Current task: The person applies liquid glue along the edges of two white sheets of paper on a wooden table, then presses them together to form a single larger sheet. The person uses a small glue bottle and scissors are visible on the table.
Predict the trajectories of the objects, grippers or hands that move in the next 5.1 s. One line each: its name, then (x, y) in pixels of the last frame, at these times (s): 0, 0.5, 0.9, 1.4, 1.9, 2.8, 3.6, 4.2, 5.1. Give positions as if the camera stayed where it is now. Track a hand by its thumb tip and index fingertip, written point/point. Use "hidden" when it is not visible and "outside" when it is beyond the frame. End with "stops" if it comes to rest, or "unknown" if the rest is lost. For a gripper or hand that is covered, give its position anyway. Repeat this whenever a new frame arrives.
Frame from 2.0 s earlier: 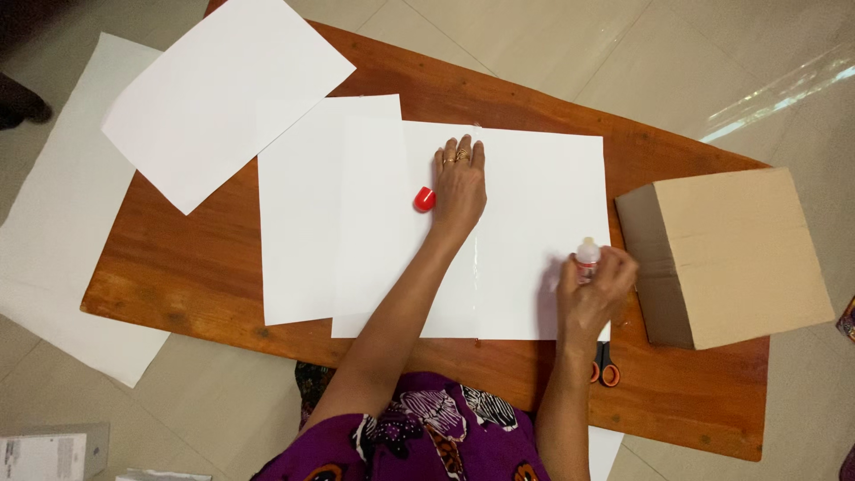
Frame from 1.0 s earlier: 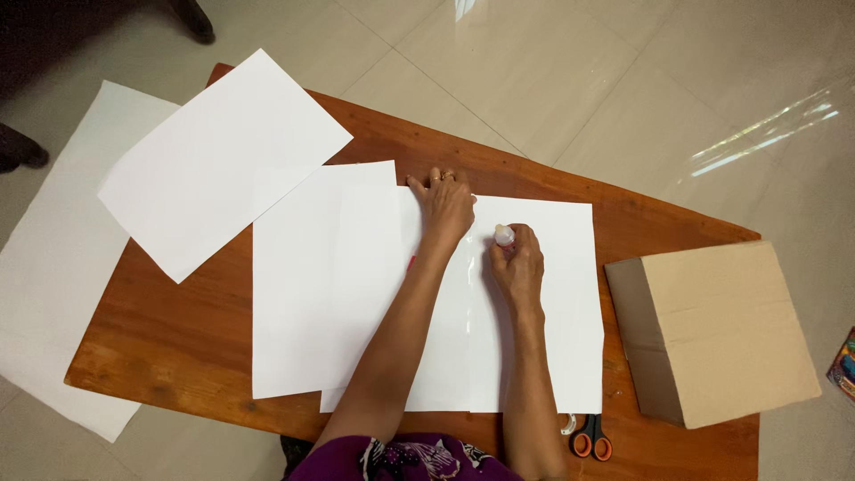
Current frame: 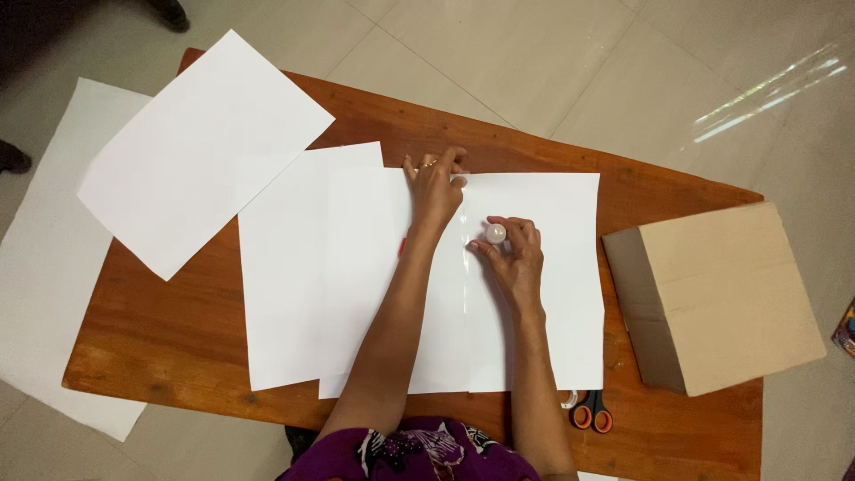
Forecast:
black and orange scissors: (592, 409) (592, 409) (619, 397) (644, 387) (610, 274) (508, 181) (503, 171) (496, 176) (508, 168)
left hand: (462, 180)/(464, 155) (563, 269)/(578, 266) (631, 386)/(650, 387) (637, 401)/(656, 409) (605, 276)/(630, 273) (469, 182)/(465, 152) (464, 177)/(461, 146) (462, 185)/(458, 143) (467, 178)/(457, 148)
right hand: (471, 244)/(488, 221) (528, 255)/(528, 244) (620, 394)/(626, 392) (618, 409)/(626, 417) (607, 290)/(615, 266) (517, 199)/(514, 178) (516, 201)/(516, 170) (515, 197)/(507, 174) (519, 190)/(519, 164)

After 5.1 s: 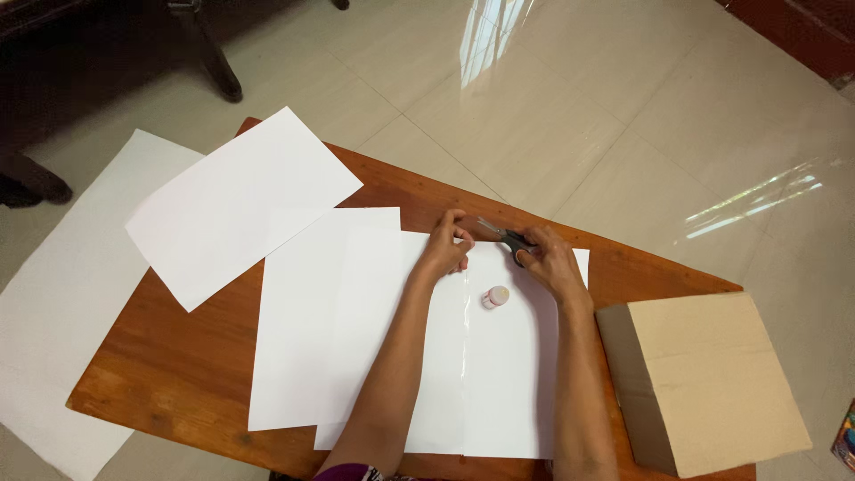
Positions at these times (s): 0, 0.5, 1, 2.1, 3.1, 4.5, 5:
red bottle cap: (424, 304) (424, 304) (424, 304) (424, 304) (424, 304) (525, 339) (532, 333)
black and orange scissors: (509, 238) (500, 248) (497, 246) (533, 264) (564, 356) (576, 367) (579, 363)
large taped white paper sheet: (465, 343) (466, 342) (465, 341) (484, 336) stops
left hand: (469, 242)/(462, 215) (460, 212)/(461, 214) (459, 212)/(460, 213) (456, 235)/(463, 222) (511, 346)/(528, 345) (478, 357)/(490, 369) (516, 353)/(520, 320)
right hand: (517, 257)/(517, 233) (514, 271)/(512, 241) (512, 263)/(507, 240) (531, 283)/(539, 270) (563, 370)/(576, 362) (532, 334)/(526, 329) (556, 339)/(559, 321)

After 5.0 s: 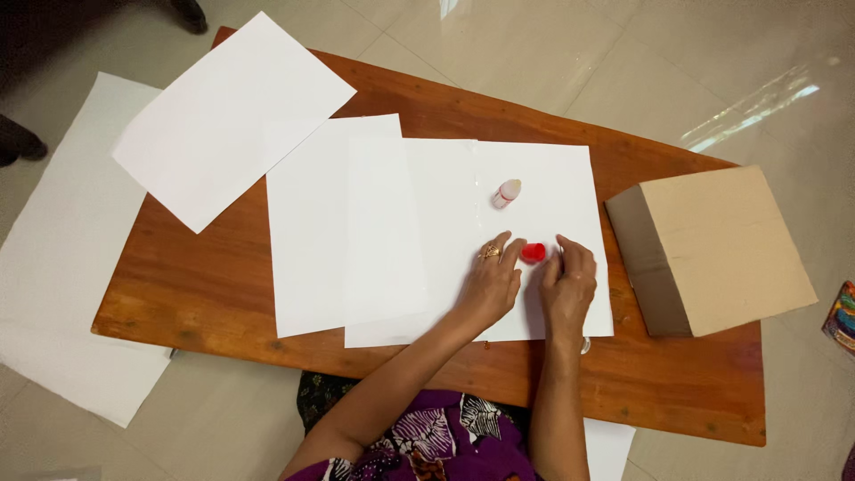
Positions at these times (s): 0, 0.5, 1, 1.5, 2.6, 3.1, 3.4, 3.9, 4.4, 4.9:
red bottle cap: (533, 253) (543, 257) (538, 261) (497, 247) (531, 271) (527, 281) (505, 263) (496, 259) (503, 262) (503, 262)
black and orange scissors: (582, 279) (584, 276) (634, 290) (619, 318) stops
left hand: (517, 274)/(520, 240) (533, 266)/(541, 246) (537, 271)/(541, 252) (494, 260)/(495, 238) (529, 283)/(531, 260) (524, 293)/(528, 270) (506, 278)/(502, 257) (492, 254)/(484, 242) (487, 269)/(484, 239) (485, 255)/(478, 227)
right hand: (558, 255)/(560, 238) (578, 284)/(590, 273) (619, 292)/(635, 294) (538, 287)/(548, 277) (497, 331)/(498, 318) (492, 348)/(500, 327) (503, 304)/(513, 292) (501, 211)/(542, 187) (509, 196)/(522, 187) (510, 201)/(524, 199)

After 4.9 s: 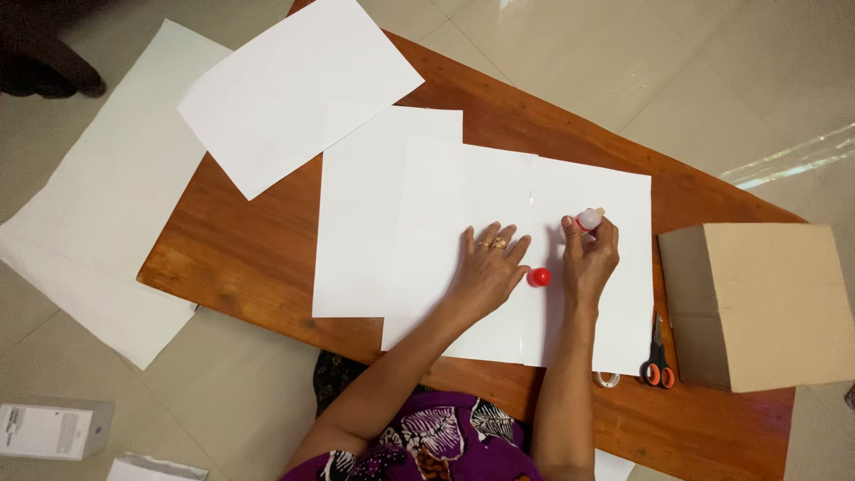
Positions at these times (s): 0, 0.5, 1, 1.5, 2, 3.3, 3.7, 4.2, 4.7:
small glue bottle: (588, 220) (644, 269) (653, 271) (660, 275) (703, 288) (611, 262) (620, 263) (534, 232) (471, 244)
large taped white paper sheet: (526, 258) (526, 258) (535, 260) (532, 260) (559, 267) (566, 271) stops
left hand: (529, 269)/(526, 239) (582, 281)/(556, 232) (561, 269)/(551, 234) (552, 265)/(540, 228) (569, 271)/(556, 237) (499, 241)/(500, 222) (482, 255)/(481, 234) (451, 320)/(448, 283) (428, 309)/(445, 295)
right hand: (566, 218)/(580, 218) (616, 261)/(650, 267) (617, 268)/(646, 275) (627, 272)/(659, 280) (667, 279)/(690, 290) (601, 265)/(672, 237) (598, 261)/(638, 239) (521, 233)/(587, 194) (465, 250)/(483, 234)

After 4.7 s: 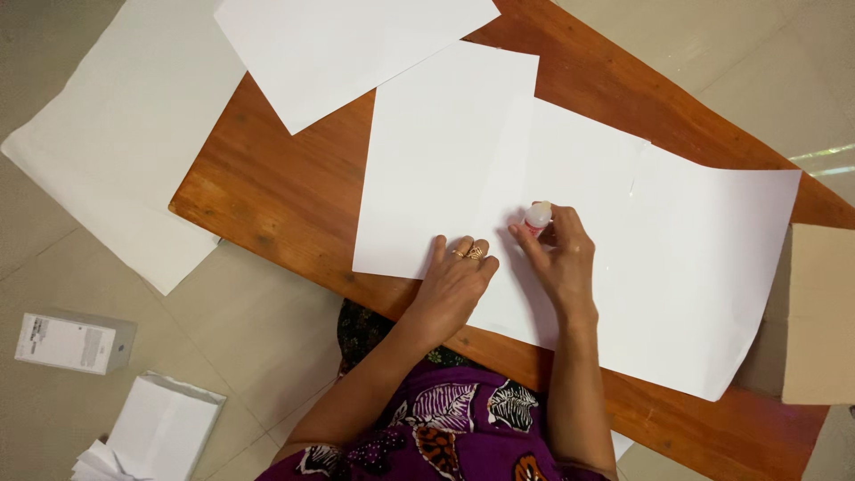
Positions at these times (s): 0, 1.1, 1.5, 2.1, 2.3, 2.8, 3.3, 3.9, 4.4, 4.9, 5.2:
small glue bottle: (536, 219) (523, 226) (530, 220) (541, 198) (531, 191) (545, 157) (544, 124) (537, 101) (535, 98) (542, 98) (542, 91)
single white paper sheet: (446, 163) (456, 167) (450, 169) (387, 197) (384, 199) (382, 196) (372, 189) stops
left hand: (464, 280)/(484, 268) (446, 277)/(461, 263) (441, 278)/(444, 272) (406, 261)/(390, 238) (463, 214)/(438, 194) (467, 176)/(461, 166) (492, 177)/(492, 163) stops
right hand: (513, 224)/(535, 210) (501, 237)/(517, 224) (507, 230)/(521, 221) (518, 205)/(538, 190) (515, 198)/(540, 176) (546, 158)/(545, 146) (537, 126)/(550, 113) (519, 105)/(535, 98) (515, 103)/(530, 95) (524, 101)/(539, 95) (523, 94)/(537, 90)

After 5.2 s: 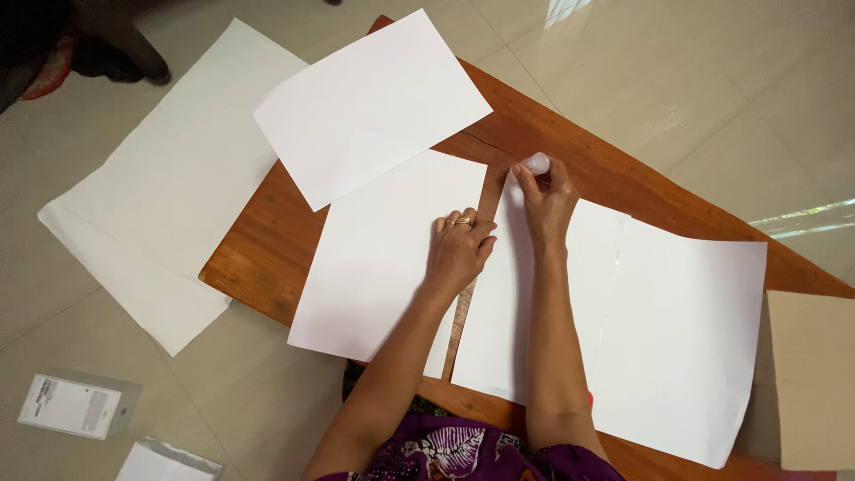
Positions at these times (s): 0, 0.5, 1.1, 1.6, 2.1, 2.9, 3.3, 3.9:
small glue bottle: (533, 166) (527, 190) (518, 201) (524, 206) (515, 222) (534, 230) (540, 225) (514, 229)
left hand: (493, 239)/(492, 228) (494, 240)/(493, 228) (487, 229)/(489, 223) (486, 214)/(490, 208) (489, 210)/(497, 202) (487, 211)/(497, 201) (496, 228)/(496, 202) (488, 204)/(499, 198)
right hand: (517, 168)/(528, 164) (512, 193)/(525, 189) (505, 204)/(515, 200) (510, 208)/(520, 203) (499, 226)/(509, 216) (529, 228)/(532, 225) (548, 221)/(542, 222) (501, 236)/(516, 223)

